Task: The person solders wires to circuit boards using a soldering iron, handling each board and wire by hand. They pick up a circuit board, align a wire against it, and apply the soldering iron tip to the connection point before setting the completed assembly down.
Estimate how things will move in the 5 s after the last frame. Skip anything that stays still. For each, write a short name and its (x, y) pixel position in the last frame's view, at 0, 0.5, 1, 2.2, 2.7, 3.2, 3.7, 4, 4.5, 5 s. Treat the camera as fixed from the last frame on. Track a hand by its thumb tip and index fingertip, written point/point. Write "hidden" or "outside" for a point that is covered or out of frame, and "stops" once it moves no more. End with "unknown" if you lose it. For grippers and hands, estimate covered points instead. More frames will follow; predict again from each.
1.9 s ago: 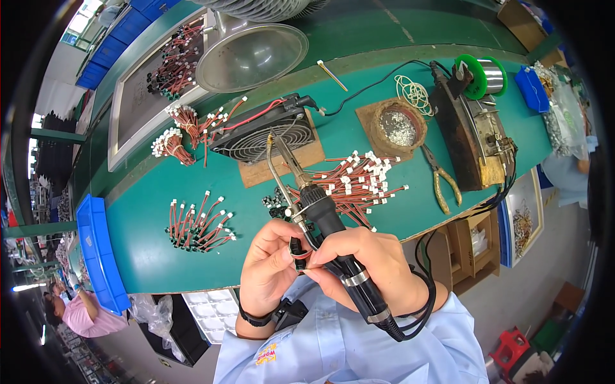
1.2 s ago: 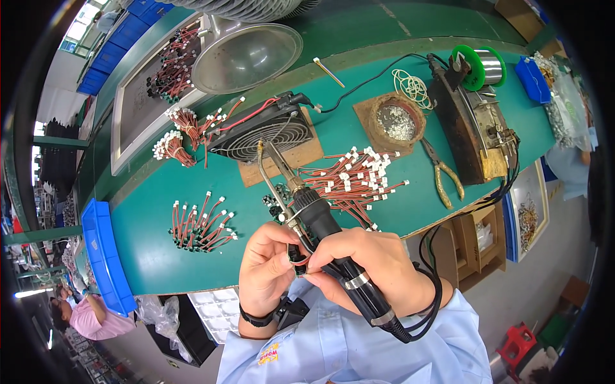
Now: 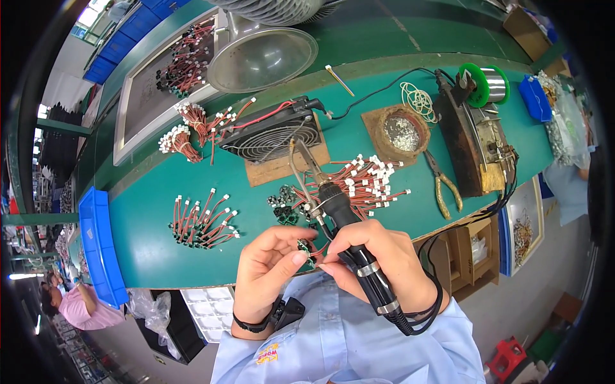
black soldering iron: (342, 217) (352, 209) (405, 196) (356, 272) (355, 271) (383, 261) (411, 249) (428, 204) (361, 276) (360, 274)
small green circuit board: (307, 252) (300, 249) (279, 231) (274, 224) (277, 226) (273, 227) (265, 225) (264, 228) (268, 226) (269, 227)
red and black wire with white connector: (320, 250) (316, 240) (328, 223) (306, 208) (309, 209) (305, 209) (312, 214) (314, 219) (304, 212) (305, 213)
left hand: (301, 257)/(304, 240) (292, 249)/(303, 242) (278, 232)/(286, 227) (277, 230)/(273, 226) (281, 231)/(275, 228) (279, 230)/(270, 229) (264, 226)/(272, 223) (261, 228)/(270, 226) (267, 232)/(269, 226) unknown
right hand: (330, 267)/(335, 247) (327, 260)/(341, 236) (362, 252)/(398, 206) (357, 296)/(359, 280) (357, 300)/(363, 275) unknown

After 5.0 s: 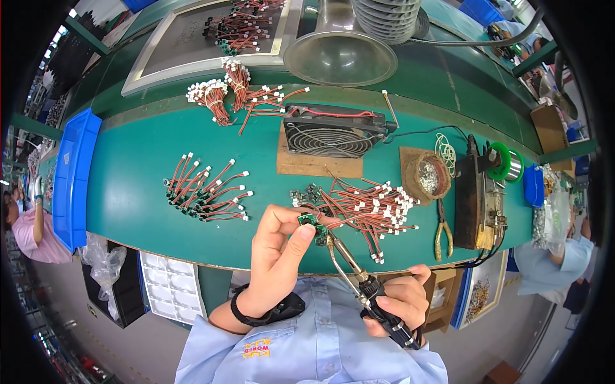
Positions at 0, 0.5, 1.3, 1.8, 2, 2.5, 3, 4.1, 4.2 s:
black soldering iron: (370, 289) (369, 289) (442, 245) (431, 245) (407, 235) (396, 227) (410, 238) (382, 234) (381, 234)
small green circuit board: (311, 223) (312, 224) (308, 224) (229, 236) (216, 239) (205, 214) (215, 217) stops
red and black wire with white connector: (345, 220) (345, 221) (359, 233) (267, 245) (251, 247) (232, 214) (242, 218) stops
red and black wire with white connector: hidden hidden hidden hidden hidden hidden (368, 238) (342, 273) (342, 274)
right hand: (358, 316)/(373, 301) (357, 314)/(370, 303) (428, 246)/(448, 236) (415, 250)/(429, 237) (382, 240)/(395, 235) (379, 238)/(383, 228) (380, 250)/(397, 245) (346, 275)/(376, 256) (345, 276)/(375, 256)

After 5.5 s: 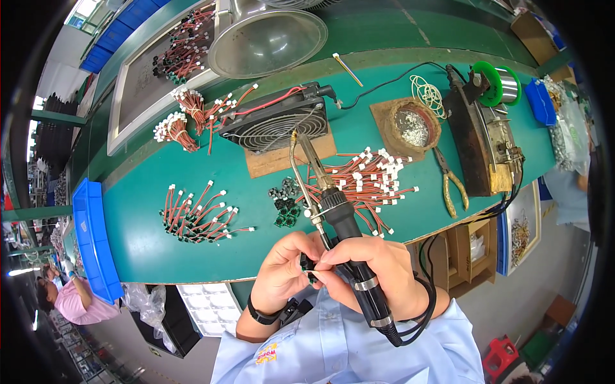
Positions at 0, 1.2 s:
left hand: (293, 259)/(312, 255) (306, 265)/(315, 259)
right hand: (321, 273)/(331, 253) (335, 270)/(338, 246)

